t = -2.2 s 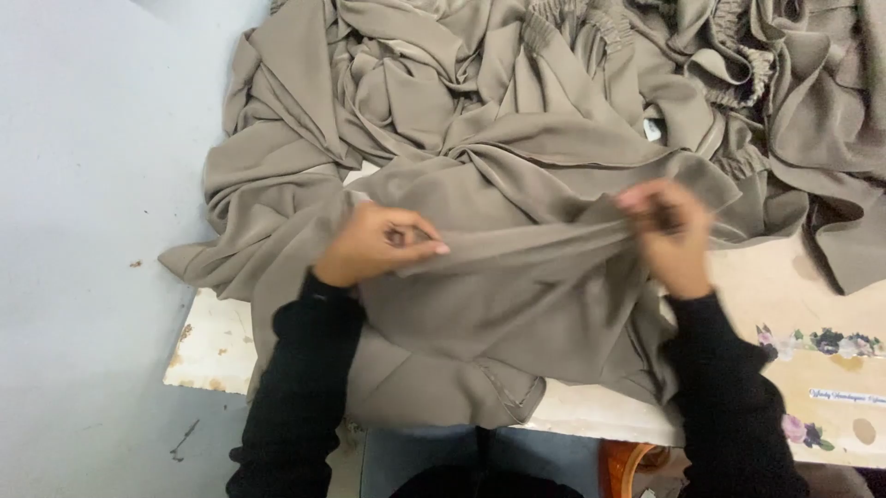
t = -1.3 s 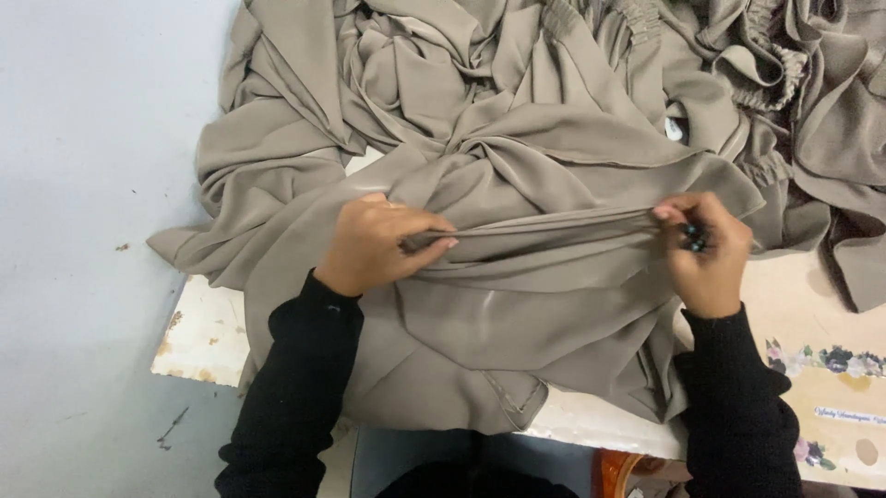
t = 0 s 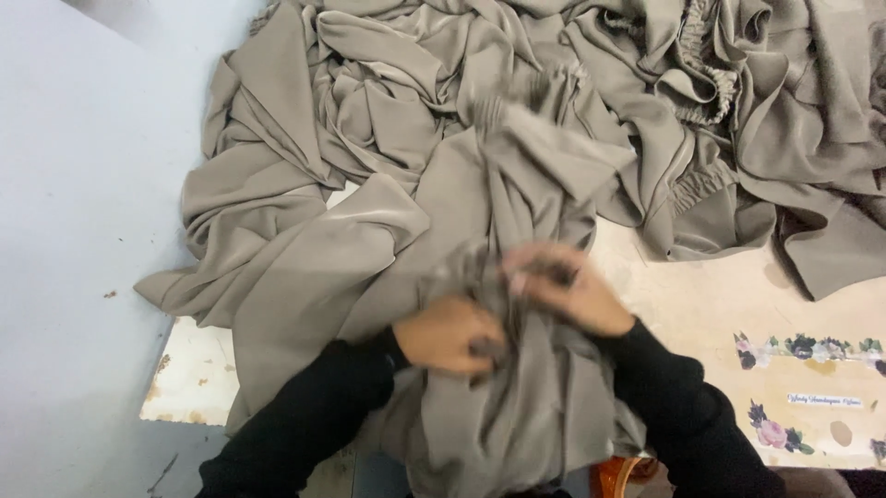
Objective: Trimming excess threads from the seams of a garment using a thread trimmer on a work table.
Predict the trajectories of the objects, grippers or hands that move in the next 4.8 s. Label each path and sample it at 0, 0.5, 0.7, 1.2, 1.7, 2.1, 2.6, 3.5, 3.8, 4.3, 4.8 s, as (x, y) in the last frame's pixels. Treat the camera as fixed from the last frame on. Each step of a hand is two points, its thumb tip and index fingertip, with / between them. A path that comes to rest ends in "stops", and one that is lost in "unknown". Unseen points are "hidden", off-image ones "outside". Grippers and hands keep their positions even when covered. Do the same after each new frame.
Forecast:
taupe trousers with elastic waistband: (519, 325) (510, 337) (501, 347) (500, 352) (507, 352) (507, 353) (508, 353) (513, 353) (514, 344) (509, 357) (503, 349)
teal and black thread snips: (556, 274) (532, 277) (543, 299) (536, 295) (518, 298) (508, 298) (522, 286) (536, 277) (535, 283) (524, 283) (513, 283)
left hand: (495, 363)/(501, 350) (473, 254)/(474, 218) (485, 289)/(473, 251) (475, 282)/(452, 264) (484, 301)/(472, 283) (482, 305)/(474, 284) (486, 307)/(476, 288) (490, 316)/(480, 296) (475, 284)/(468, 273) (488, 285)/(462, 247) (488, 285)/(429, 208)
right hand: (513, 281)/(506, 268) (517, 284)/(492, 254) (525, 293)/(495, 272) (500, 311)/(495, 279) (502, 301)/(507, 283) (500, 301)/(500, 291) (505, 301)/(508, 280) (513, 285)/(516, 262) (510, 289)/(507, 274) (495, 314)/(490, 311) (507, 286)/(506, 271)

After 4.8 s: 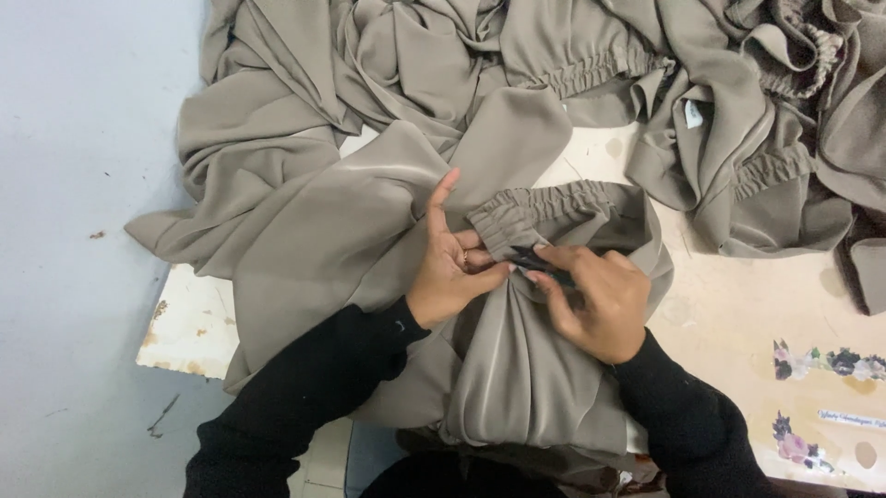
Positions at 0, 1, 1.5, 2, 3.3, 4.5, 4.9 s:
teal and black thread snips: (543, 267) (576, 252) (566, 260) (599, 251) (591, 272) (563, 267) (568, 268)
left hand: (514, 266)/(456, 170) (513, 262)/(437, 165) (494, 264)/(434, 192) (501, 272)/(453, 200) (507, 280)/(450, 201) (498, 252)/(420, 181) (498, 261)/(422, 184)
right hand: (535, 270)/(537, 253) (555, 252)/(569, 231) (547, 253)/(559, 247) (565, 245)/(587, 203) (554, 241)/(554, 250) (540, 265)/(556, 256) (541, 254)/(553, 255)

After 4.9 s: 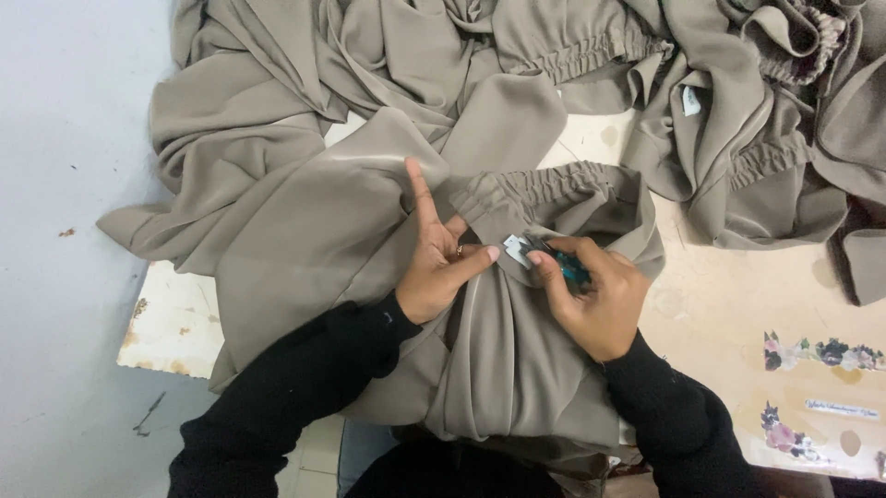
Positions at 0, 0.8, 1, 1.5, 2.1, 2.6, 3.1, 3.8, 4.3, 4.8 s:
teal and black thread snips: (561, 263) (553, 263) (557, 266) (591, 256) (544, 301) (573, 272) (591, 265) (607, 244) (648, 273) (554, 269)
left hand: (490, 255)/(411, 175) (502, 259)/(413, 176) (504, 260)/(410, 176) (486, 244)/(419, 184) (493, 242)/(396, 174) (503, 269)/(406, 178) (507, 276)/(412, 185) (516, 286)/(429, 186) (498, 261)/(416, 165) (497, 273)/(444, 174)
right hand: (533, 249)/(546, 250) (524, 253)/(535, 255) (528, 249)/(536, 256) (560, 238)/(574, 235) (520, 287)/(514, 275) (523, 252)/(533, 231) (550, 250)/(563, 238) (569, 233)/(570, 239) (620, 300)/(607, 241) (535, 274)/(541, 255)

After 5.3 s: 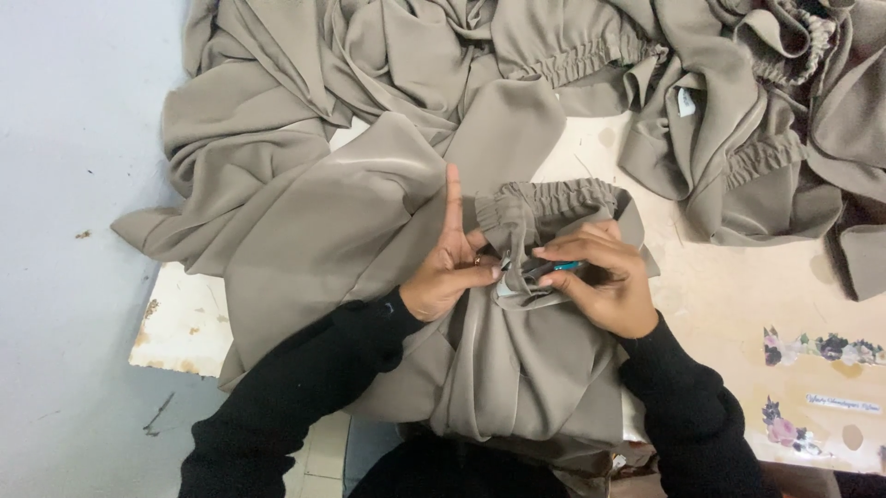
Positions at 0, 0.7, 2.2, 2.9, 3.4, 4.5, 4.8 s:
teal and black thread snips: (558, 267) (565, 246) (597, 246) (594, 235) (570, 258) (532, 245) (529, 248)
left hand: (499, 275)/(449, 180) (506, 278)/(455, 175) (424, 226)/(479, 190) (464, 274)/(475, 196) (498, 255)/(513, 233) (513, 265)/(510, 253) (516, 269)/(511, 260)
right hand: (533, 276)/(538, 253) (544, 255)/(553, 229) (540, 231)/(557, 193) (551, 226)/(564, 194) (538, 236)/(533, 239) (534, 249)/(539, 241) (533, 249)/(538, 243)

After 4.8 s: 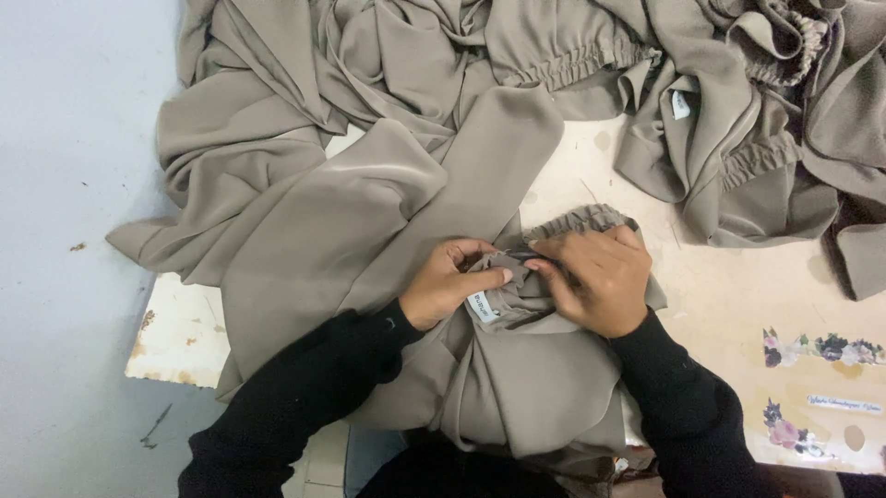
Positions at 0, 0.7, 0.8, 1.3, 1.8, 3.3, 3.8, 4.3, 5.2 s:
taupe trousers with elastic waistband: (526, 349) (519, 335) (522, 335) (523, 335) (561, 383) (515, 337) (513, 342) (511, 343) (497, 335)
teal and black thread snips: (526, 255) (550, 281) (566, 265) (617, 280) (685, 296) (563, 263) (714, 202) (571, 269) (760, 193)
left hand: (513, 275)/(508, 266) (459, 202)/(454, 204) (454, 203)/(452, 204) (440, 207)/(429, 199) (524, 366)/(513, 342) (506, 270)/(490, 232) (489, 268)/(469, 230) (489, 263)/(468, 227) (485, 246)/(468, 205)
right hand: (530, 255)/(535, 249) (506, 277)/(511, 250) (538, 268)/(525, 253) (572, 276)/(558, 251) (624, 289)/(635, 233) (529, 259)/(525, 245) (675, 175)/(670, 185) (564, 278)/(558, 261) (753, 193)/(762, 180)

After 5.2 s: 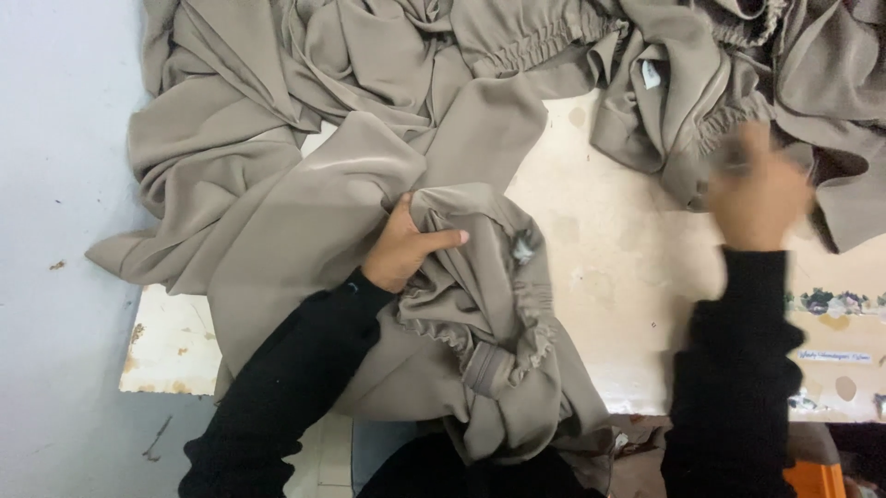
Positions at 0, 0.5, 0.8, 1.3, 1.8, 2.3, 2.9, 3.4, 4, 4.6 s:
taupe trousers with elastic waistband: (485, 321) (488, 325) (493, 315) (505, 314) (507, 318) (499, 327) (498, 333) (492, 332) (495, 339) (493, 340)
teal and black thread snips: (734, 159) (530, 259) (575, 229) (640, 211) (608, 218) (571, 236) (549, 233) (552, 241) (532, 252) (556, 237)
left hand: (464, 233)/(445, 195) (452, 201)/(417, 191) (447, 209)/(457, 183) (434, 209)/(445, 198) (444, 215)/(444, 220) (454, 219)/(444, 198) (497, 274)/(462, 239) (491, 265)/(455, 233) (491, 269)/(458, 240) (485, 267)/(454, 242)
right hand: (727, 159)/(734, 145) (514, 279)/(535, 249) (529, 235)/(530, 219) (572, 245)/(576, 199) (565, 228)/(564, 217) (528, 256)/(532, 256) (514, 248)/(517, 261) (523, 247)/(541, 229) (516, 254)/(531, 249) (533, 234)/(549, 229)

